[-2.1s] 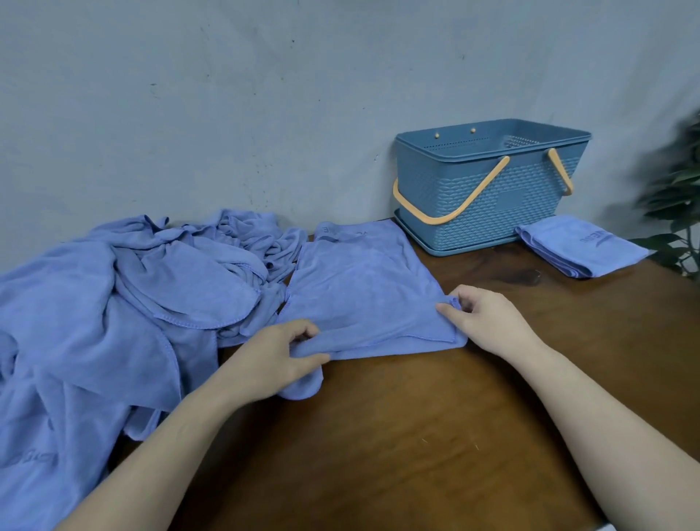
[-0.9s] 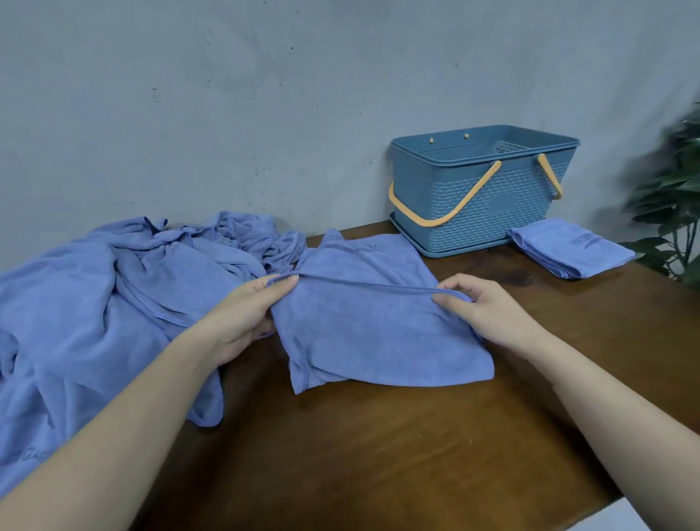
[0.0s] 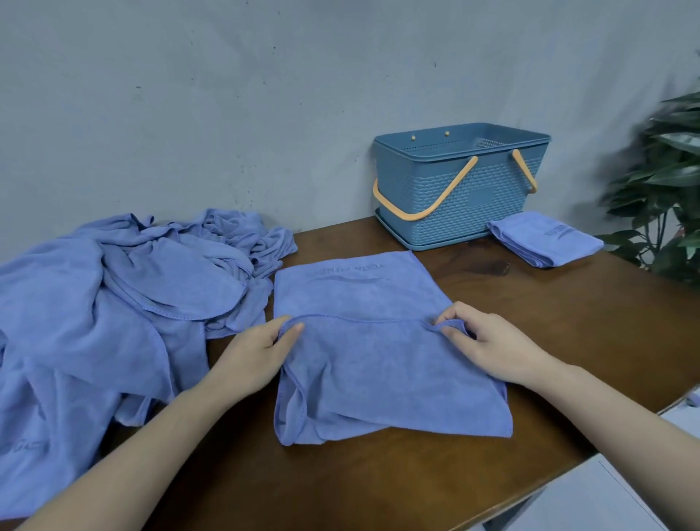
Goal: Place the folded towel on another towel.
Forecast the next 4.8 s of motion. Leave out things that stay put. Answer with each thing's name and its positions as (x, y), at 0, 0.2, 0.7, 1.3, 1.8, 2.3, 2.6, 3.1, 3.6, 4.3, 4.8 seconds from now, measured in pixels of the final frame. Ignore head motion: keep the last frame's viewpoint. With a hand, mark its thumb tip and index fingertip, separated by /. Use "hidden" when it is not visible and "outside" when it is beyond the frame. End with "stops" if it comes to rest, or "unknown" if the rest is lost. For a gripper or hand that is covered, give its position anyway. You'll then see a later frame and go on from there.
blue towel: (377, 348) (382, 363) (369, 332) (375, 340) (374, 337) (371, 331) (366, 329) (377, 327) (366, 324) (373, 336) (371, 347)
left hand: (300, 321)/(281, 349) (300, 320)/(305, 343) (288, 255)/(299, 259) (302, 287)/(310, 288) (299, 271)/(302, 266) (299, 288)/(292, 259) (288, 311)/(284, 289) (289, 352)/(298, 333) (314, 374)/(322, 331) (306, 382)/(307, 347) (275, 379)/(285, 367)
right hand: (443, 328)/(441, 331) (452, 329)/(445, 334) (429, 255)/(422, 252) (413, 270)/(407, 271) (406, 252)/(409, 259) (419, 274)/(422, 253) (445, 307)/(444, 289) (481, 320)/(473, 315) (438, 346)/(429, 329) (495, 321)/(501, 338) (497, 352)/(512, 350)

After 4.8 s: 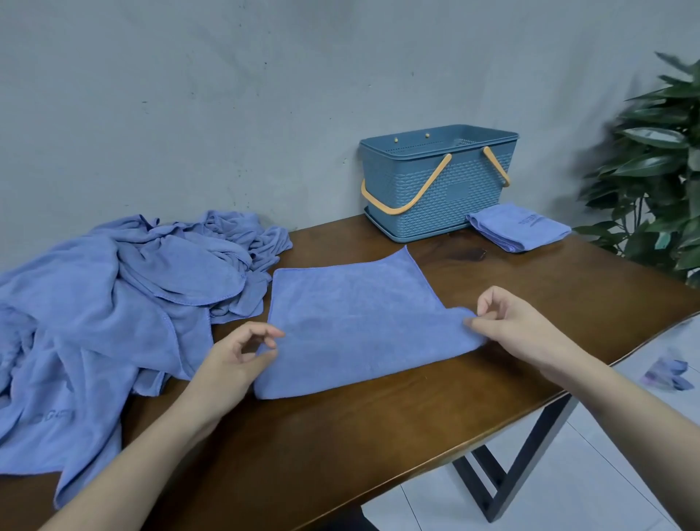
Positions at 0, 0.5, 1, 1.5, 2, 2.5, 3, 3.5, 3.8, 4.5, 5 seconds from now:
blue towel: (359, 323) (360, 333) (359, 326) (368, 341) (368, 330) (365, 326) (359, 325) (353, 325) (374, 324) (356, 313) (345, 317)
left hand: (274, 352)/(283, 338) (288, 425)/(301, 395) (269, 359)/(279, 352) (257, 338)/(281, 338) (279, 321)/(293, 318) (277, 309)/(292, 299) (278, 321)/(282, 303) (276, 351)/(285, 343) (306, 357)/(316, 353) (342, 264)/(349, 273) (315, 303)/(309, 285)
right hand: (468, 322)/(481, 318) (474, 385)/(458, 350) (480, 358)/(484, 360) (471, 314)/(461, 318) (454, 278)/(446, 278) (429, 279)/(426, 281) (435, 285)/(444, 295) (428, 322)/(455, 335) (444, 298)/(457, 296) (376, 302)/(377, 247) (392, 340)/(386, 327)

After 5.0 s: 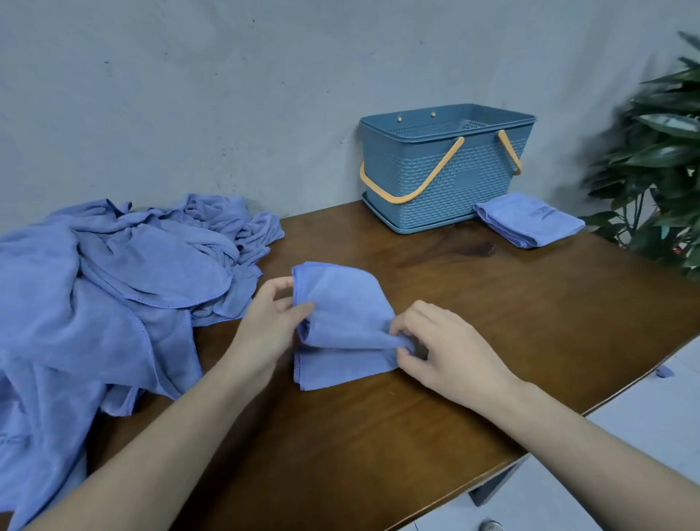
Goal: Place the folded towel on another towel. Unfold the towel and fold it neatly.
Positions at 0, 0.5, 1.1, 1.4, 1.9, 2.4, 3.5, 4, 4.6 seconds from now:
blue towel: (348, 326) (340, 333) (352, 334) (354, 307) (451, 273) (534, 212) (524, 206) stops
blue towel: (155, 263) (155, 263) (155, 263) (155, 263) (155, 263) (155, 263) (155, 263) (155, 263) (176, 259)
left hand: (312, 306)/(305, 285) (303, 331)/(291, 293) (336, 334)/(316, 272) (341, 305)/(305, 252) (433, 248)/(427, 231) (511, 201)/(491, 182) (453, 219)/(449, 220) (316, 282)/(317, 272) (195, 290)/(178, 282)
right hand: (400, 351)/(393, 336) (392, 369)/(390, 363) (361, 303)/(381, 321) (377, 283)/(376, 274) (470, 238)/(463, 232) (555, 192)/(556, 194) (487, 224)/(481, 221) (348, 270)/(339, 264) (278, 273)/(270, 266)

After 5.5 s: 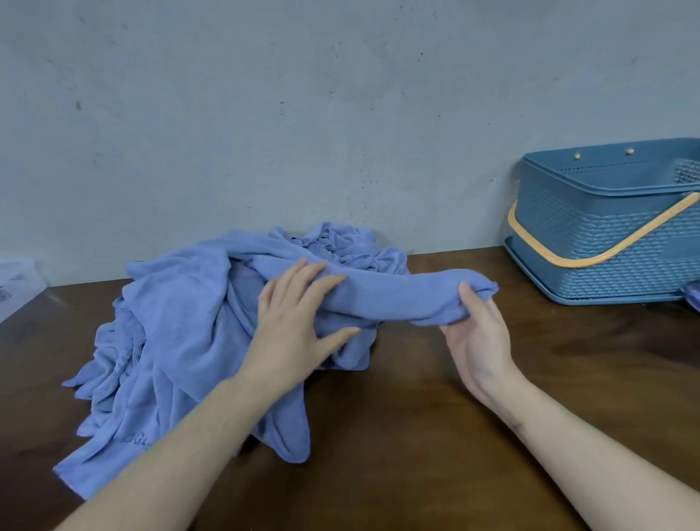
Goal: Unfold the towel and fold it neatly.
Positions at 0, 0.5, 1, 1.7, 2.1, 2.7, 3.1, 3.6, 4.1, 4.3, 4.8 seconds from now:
blue towel: (345, 291) (352, 310) (350, 319) (397, 392) (398, 403) (452, 446) (451, 451) (463, 429) (463, 407) (461, 397) (452, 390)
left hand: (353, 326)/(338, 279) (311, 320)/(338, 304) (338, 349)/(351, 312) (345, 375)/(347, 376) (323, 333)/(311, 305) (388, 382)/(383, 374) (380, 355)/(376, 344) (431, 311)/(427, 307) (419, 298)/(411, 275) (408, 289)/(414, 258) (411, 283)/(404, 261)
right hand: (462, 282)/(447, 271) (429, 298)/(449, 254) (408, 344)/(393, 342) (386, 339)/(380, 312) (378, 370)/(386, 360) (414, 337)/(427, 322) (408, 364)/(416, 357) (454, 315)/(463, 312) (509, 296)/(506, 298) (510, 300)/(510, 296) (496, 261)/(494, 267)

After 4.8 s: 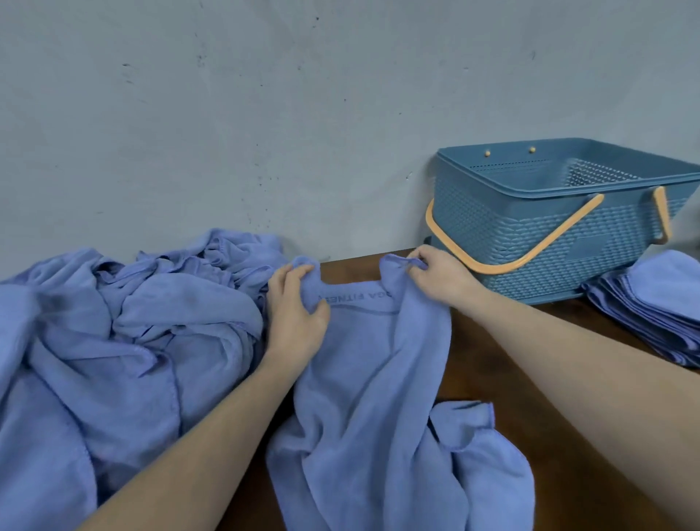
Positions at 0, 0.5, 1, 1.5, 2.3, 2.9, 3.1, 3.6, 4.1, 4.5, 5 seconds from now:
blue towel: (377, 422) (387, 422) (400, 436) (394, 451) (395, 495) (405, 519) outside outside (451, 530) outside outside
left hand: (325, 301)/(316, 273) (362, 319)/(354, 314) (383, 404)/(384, 395) outside/(415, 522) outside outside outside/(441, 519) outside outside/(421, 502) outside (351, 493)/(344, 436)
right hand: (416, 267)/(414, 273) (417, 348)/(404, 334) (416, 385)/(411, 355) outside/(438, 482) (484, 518)/(462, 504) outside outside outside (570, 518)/outside (538, 481)/(546, 463) (523, 524)/(532, 462)

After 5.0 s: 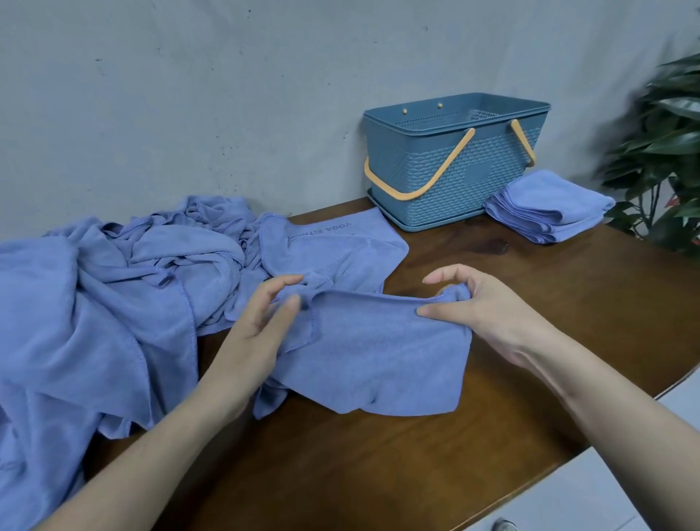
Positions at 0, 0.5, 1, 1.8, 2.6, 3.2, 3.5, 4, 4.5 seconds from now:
blue towel: (366, 326) (349, 308) (331, 282) (372, 358) (370, 329) (370, 328) (370, 324) (374, 299) (370, 295)
left hand: (310, 300)/(302, 273) (300, 281)/(304, 293) (309, 264)/(294, 251) (281, 284)/(273, 318) (294, 276)/(291, 276) (280, 272)/(288, 248) (282, 278)/(293, 266) (379, 310)/(384, 307) (399, 347)/(390, 337)
right hand: (415, 316)/(422, 287) (411, 250)/(400, 249) (362, 256)/(380, 252) (443, 285)/(428, 285) (420, 247)/(423, 253) (415, 232)/(415, 241) (408, 237)/(399, 239) (436, 271)/(452, 271) (435, 366)/(446, 360)

